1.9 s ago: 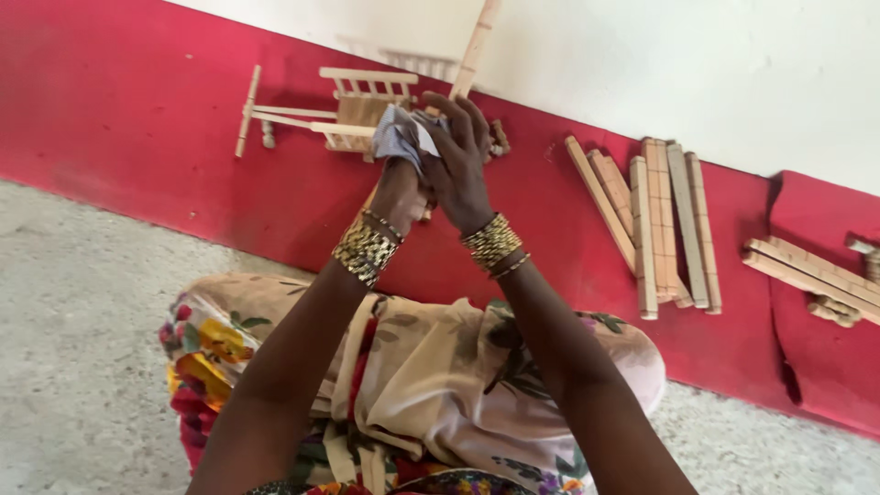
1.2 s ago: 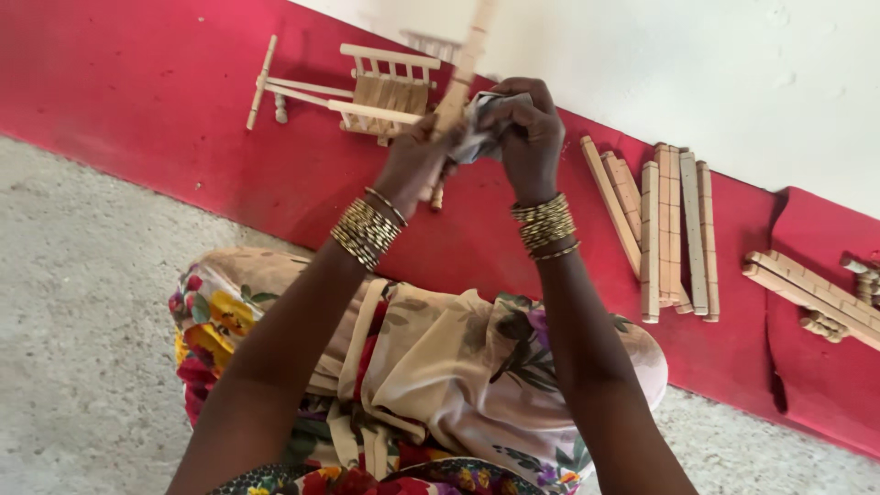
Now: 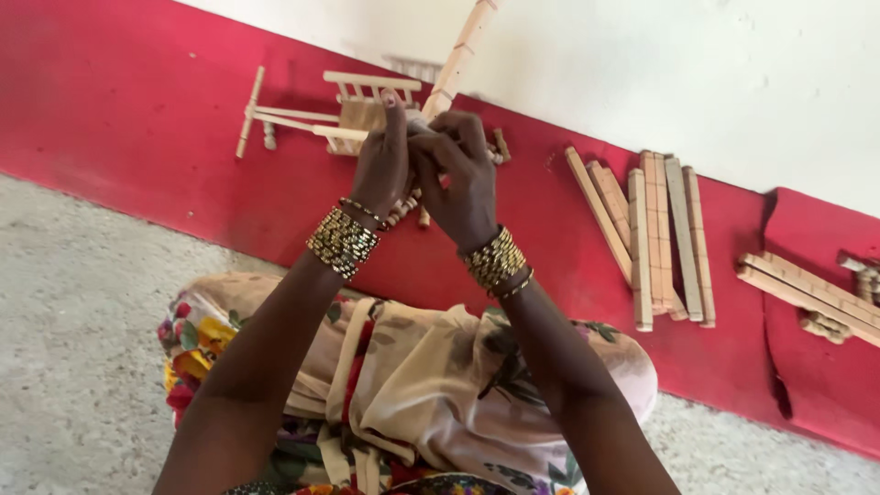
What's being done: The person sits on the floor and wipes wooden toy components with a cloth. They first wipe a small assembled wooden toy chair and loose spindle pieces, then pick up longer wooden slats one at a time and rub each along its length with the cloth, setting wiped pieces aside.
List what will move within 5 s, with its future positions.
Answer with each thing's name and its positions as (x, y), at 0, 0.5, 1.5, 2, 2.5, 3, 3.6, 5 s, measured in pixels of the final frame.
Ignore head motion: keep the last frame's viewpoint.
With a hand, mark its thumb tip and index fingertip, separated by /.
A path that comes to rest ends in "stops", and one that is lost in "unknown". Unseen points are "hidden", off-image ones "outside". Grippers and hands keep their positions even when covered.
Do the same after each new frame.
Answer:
long notched wooden slat: (444, 91) (496, 140) (465, 96) (424, 107) (495, 168) (457, 99) (468, 106) (428, 100)
small blue-grey cloth: (421, 127) (545, 93) (428, 133) (403, 157) (599, 80) (429, 131) (440, 142) (420, 154)
left hand: (393, 104)/(426, 157) (443, 186)/(443, 211) (389, 107)/(429, 136) (399, 114)/(423, 139) (417, 216)/(418, 244) (401, 151)/(420, 167) (429, 199)/(422, 182) (412, 86)/(437, 114)
right hand: (427, 152)/(421, 138) (535, 91)/(536, 78) (439, 144)/(426, 121) (412, 167)/(400, 146) (596, 76)/(609, 54) (439, 144)/(426, 124) (443, 148)/(432, 133) (435, 156)/(424, 137)

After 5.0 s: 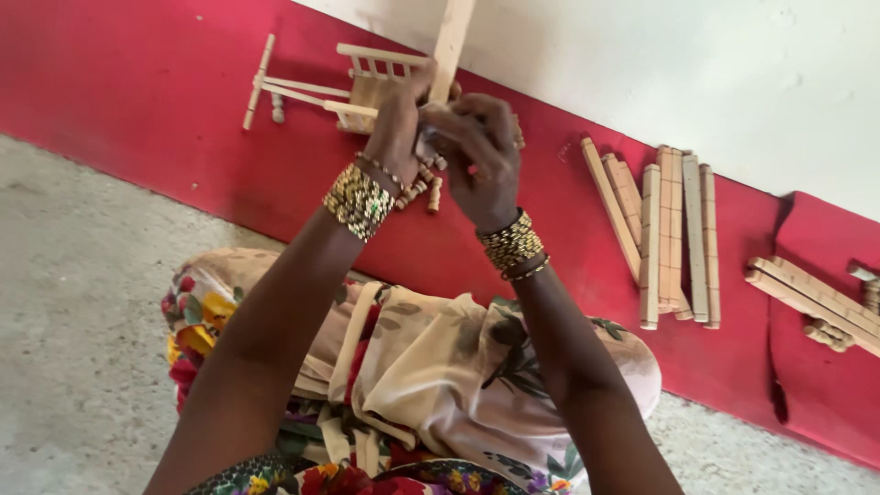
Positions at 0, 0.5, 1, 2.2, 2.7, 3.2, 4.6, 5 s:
long notched wooden slat: (443, 80) (527, 111) (494, 85) (511, 147) (450, 92) (504, 141) (474, 94) (468, 90)
small blue-grey cloth: (432, 135) (587, 77) (476, 112) (613, 82) (430, 133) (579, 89) (463, 106) (471, 113)
left hand: (427, 64)/(451, 95) (457, 135)/(473, 172) (412, 117)/(436, 153) (421, 176)/(418, 222) (396, 88)/(434, 120) (431, 183)/(431, 194) (394, 78)/(453, 114) (438, 121)/(449, 162)
right hand: (448, 139)/(438, 118) (573, 73)/(576, 55) (480, 114)/(468, 98) (601, 74)/(605, 60) (431, 145)/(427, 121) (572, 85)/(576, 68) (461, 127)/(449, 102) (478, 118)/(468, 106)

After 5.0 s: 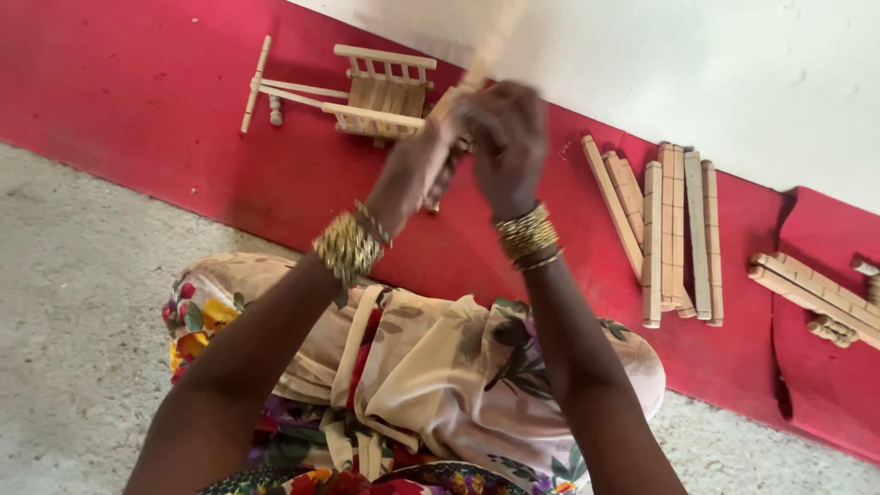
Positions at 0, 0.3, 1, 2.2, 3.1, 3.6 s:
long notched wooden slat: (467, 89) (513, 147) (500, 153) (464, 88) (478, 100) (465, 94)
small blue-grey cloth: (472, 113) (622, 73) (591, 90) (424, 125) (482, 94) hidden
left hand: (438, 121)/(450, 162) (434, 204)/(437, 231) (440, 208)/(432, 198) (386, 66)/(437, 97) (426, 129)/(438, 156) (438, 152)/(442, 148)
right hand: (478, 117)/(469, 106) (620, 74)/(625, 57) (578, 76)/(574, 66) (433, 149)/(418, 123) (486, 109)/(480, 101) (477, 124)/(472, 116)

